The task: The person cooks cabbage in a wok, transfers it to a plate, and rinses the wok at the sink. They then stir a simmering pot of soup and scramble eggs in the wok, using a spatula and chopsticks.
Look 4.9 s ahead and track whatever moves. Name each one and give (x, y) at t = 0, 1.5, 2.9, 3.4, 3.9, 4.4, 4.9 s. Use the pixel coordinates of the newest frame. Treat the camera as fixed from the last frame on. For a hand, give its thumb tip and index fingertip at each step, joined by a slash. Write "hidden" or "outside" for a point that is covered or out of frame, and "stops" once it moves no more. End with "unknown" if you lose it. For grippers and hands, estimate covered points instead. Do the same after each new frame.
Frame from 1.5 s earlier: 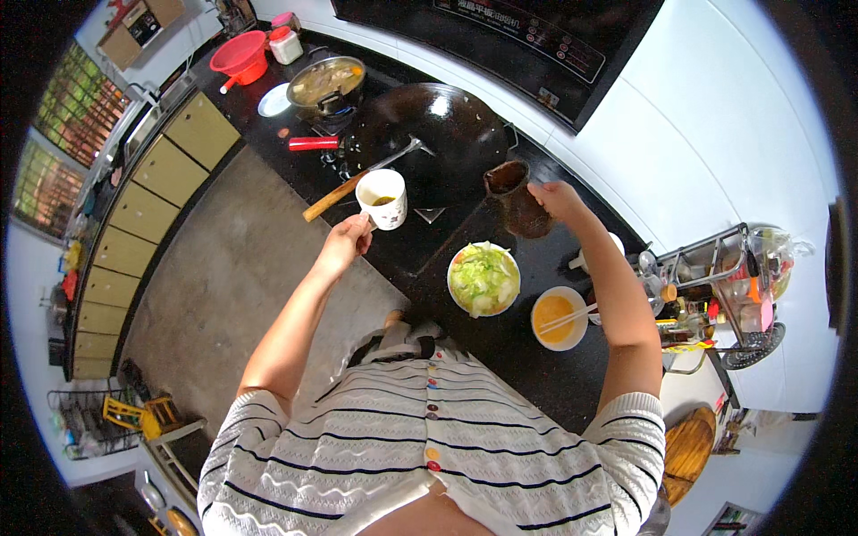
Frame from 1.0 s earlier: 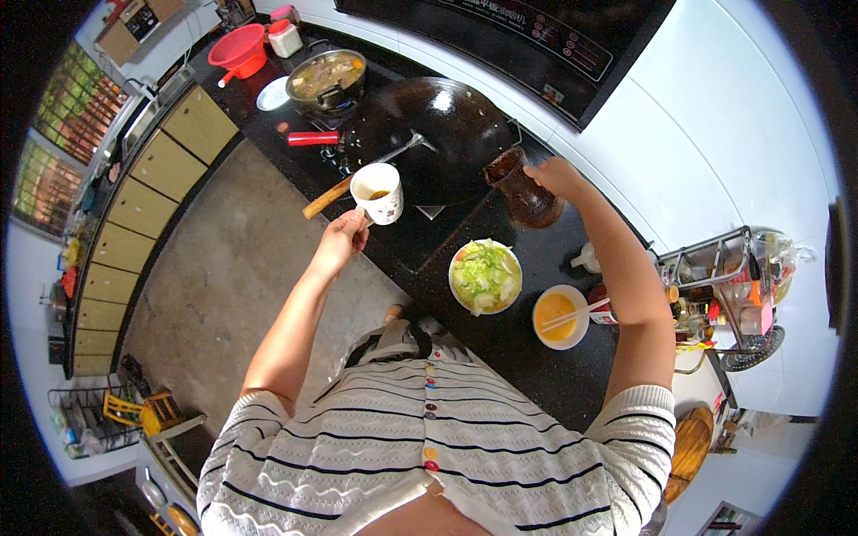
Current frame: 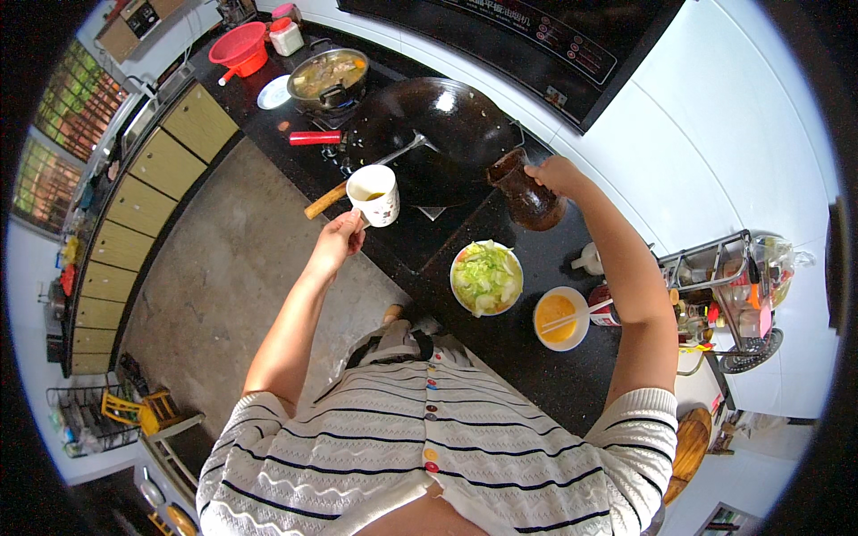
white patterned mug: (374, 194) (411, 197) (575, 203) stops
brown ceramic oil jug: (528, 193) (520, 202) (554, 228) stops
white egg bowl: (560, 319) (560, 319) (560, 319) (560, 319) (552, 319) (543, 322) (420, 286)
pair of white chopsticks: (575, 316) (575, 316) (600, 308) (592, 312) (592, 342) (591, 354) (464, 326)
left hand: (357, 209)/(357, 230) (386, 210)/(385, 231) (557, 204)/(548, 221) (544, 276)/(536, 264) (530, 331)/(528, 311) (512, 333)/(523, 312) (392, 275)/(407, 270)
right hand: (523, 168)/(543, 187) (538, 193)/(547, 216) (587, 284)/(593, 294) (586, 306)/(588, 311) (582, 341)/(579, 338) (587, 353)/(579, 348) (497, 303)/(491, 300)

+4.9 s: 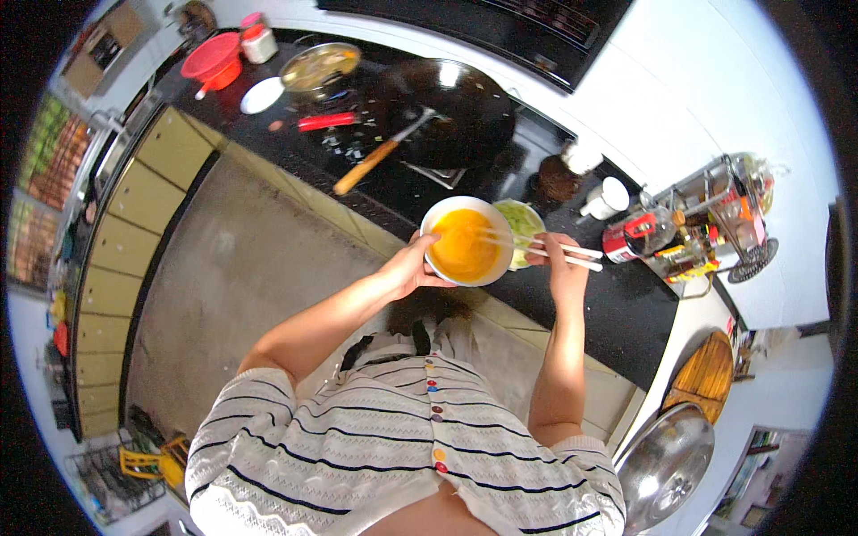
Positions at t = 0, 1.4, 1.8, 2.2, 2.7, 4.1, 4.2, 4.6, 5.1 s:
white egg bowl: (465, 241) (327, 126) (341, 108) (337, 104) (350, 100) (379, 98) (382, 94) (383, 73) (409, 87)
pair of white chopsticks: (540, 248) (380, 135) (364, 116) (342, 113) (362, 108) (328, 119) (342, 130) (355, 104) (382, 108)
metal spatula with wooden handle: (390, 145) (390, 145) (390, 145) (390, 145) (390, 145) (390, 145) (392, 146) (400, 150) (418, 160)
left hand: (435, 237)/(442, 235) (308, 120)/(325, 129) (329, 95)/(344, 108) (328, 89)/(344, 102) (339, 87)/(355, 99) (361, 106)/(371, 105) (364, 106)/(374, 104) (371, 84)/(379, 79) (399, 92)/(403, 80)
right hand: (543, 240)/(534, 241) (396, 136)/(391, 139) (388, 119)/(387, 123) (366, 109)/(366, 114) (383, 106)/(383, 111) (311, 116)/(320, 96) (324, 116)/(336, 96) (372, 186)/(406, 159) (386, 207)/(408, 181)

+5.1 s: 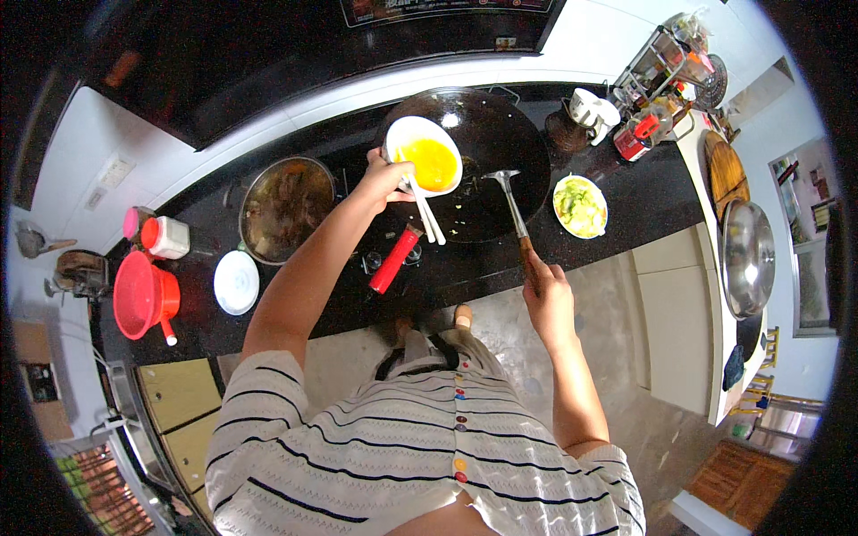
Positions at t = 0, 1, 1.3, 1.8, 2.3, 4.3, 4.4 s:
white egg bowl: (424, 157) (450, 132) (456, 123) (458, 125) (461, 123) (405, 157) (403, 157)
pair of white chopsticks: (421, 200) (408, 206) (411, 196) (437, 177) (433, 181) (391, 182) (394, 189)
metal spatula with wooden handle: (519, 225) (522, 218) (509, 219) (490, 213) (498, 221) (478, 206) (479, 206)
left hand: (413, 169)/(390, 151) (426, 146)/(425, 104) (432, 138)/(432, 96) (452, 130)/(430, 96) (447, 131)/(433, 94) (395, 164)/(401, 163) (395, 165)/(401, 164)
right hand: (532, 284)/(533, 251) (529, 279)/(534, 249) (517, 286)/(523, 254) (496, 278)/(501, 247) (502, 280)/(507, 249) (486, 247)/(493, 234) (485, 248)/(493, 234)

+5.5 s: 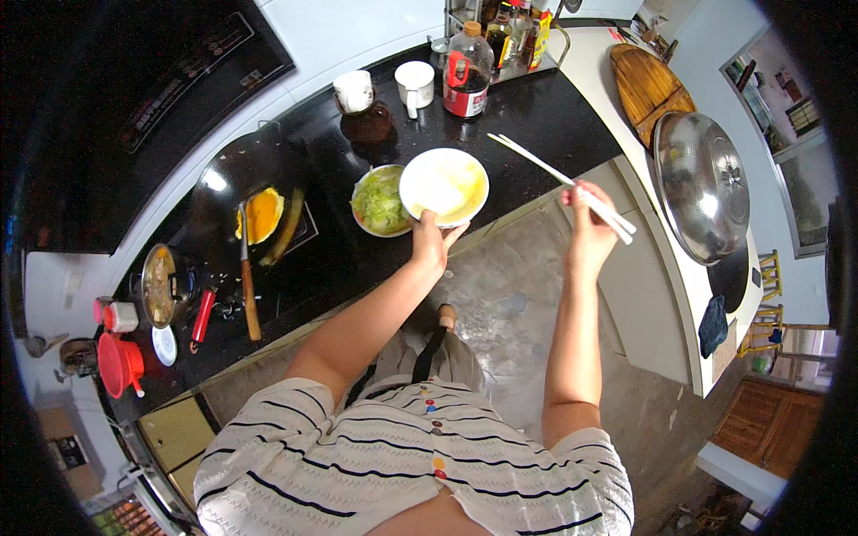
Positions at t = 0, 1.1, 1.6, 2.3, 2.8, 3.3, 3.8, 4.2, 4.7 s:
white egg bowl: (444, 188) (467, 192) (454, 194) stops
pair of white chopsticks: (566, 184) (517, 182) (504, 183) stops
metal spatula with wooden handle: (247, 265) (247, 265) (247, 265) (239, 292) (247, 242) (226, 238) (229, 294) (221, 308) (225, 245)
black wok with red handle: (249, 205) (249, 205) (249, 205) (247, 209) (266, 196) (272, 195) (276, 194) stops
left hand: (430, 211)/(432, 204) (468, 216)/(450, 213) (392, 324)/(394, 309) (209, 318)/(204, 309) (228, 293)/(217, 279) (236, 296)/(237, 291) (245, 302)/(245, 304) stops
right hand: (573, 186)/(573, 183) (513, 168)/(515, 152) (284, 292)/(292, 261) (294, 321)/(276, 291) (293, 271)/(276, 243) (266, 276)/(267, 248) (276, 336)/(266, 309) (274, 360)/(264, 332) (265, 275)/(255, 250)

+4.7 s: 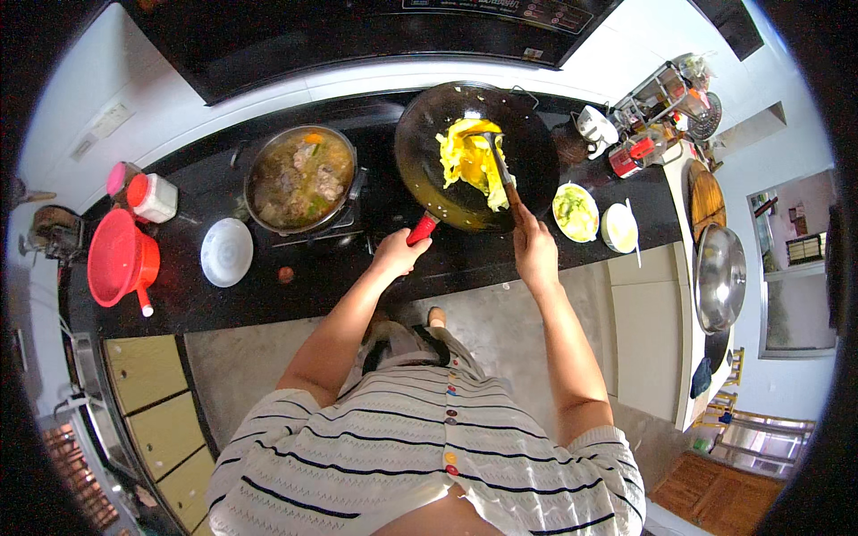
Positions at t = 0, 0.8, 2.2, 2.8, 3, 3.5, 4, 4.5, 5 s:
metal spatula with wooden handle: (507, 182) (536, 185) (575, 174) (524, 171) (515, 154) (538, 172) (542, 188) (554, 194) (499, 213)
left hand: (430, 241)/(416, 245) (427, 238)/(412, 244) (426, 238)/(409, 223) stops
right hand: (520, 229)/(523, 203) (559, 231)/(552, 208) (593, 182)/(593, 173) (535, 182)/(537, 175) (525, 163)/(527, 155) (551, 189)/(551, 177) (551, 213)/(552, 204) (567, 215)/(569, 209) (545, 230)/(539, 226)

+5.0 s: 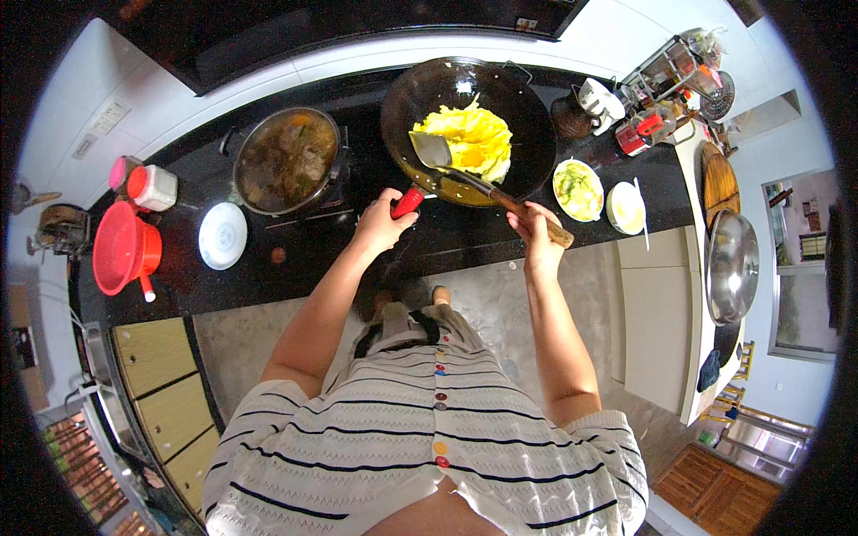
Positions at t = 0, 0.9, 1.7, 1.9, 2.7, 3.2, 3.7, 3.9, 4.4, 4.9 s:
metal spatula with wooden handle: (488, 189) (531, 181) (501, 167) (531, 178) (523, 168) (518, 174) (544, 160) (546, 174) (548, 182) (507, 164)
right hand: (539, 208)/(533, 204) (568, 187)/(563, 184) (528, 178)/(527, 173) (558, 182)/(555, 177) (552, 173)/(549, 168) (542, 195)/(542, 186) (570, 184)/(571, 179) (569, 196)/(570, 189) (580, 168)/(578, 167) (528, 181)/(527, 177)

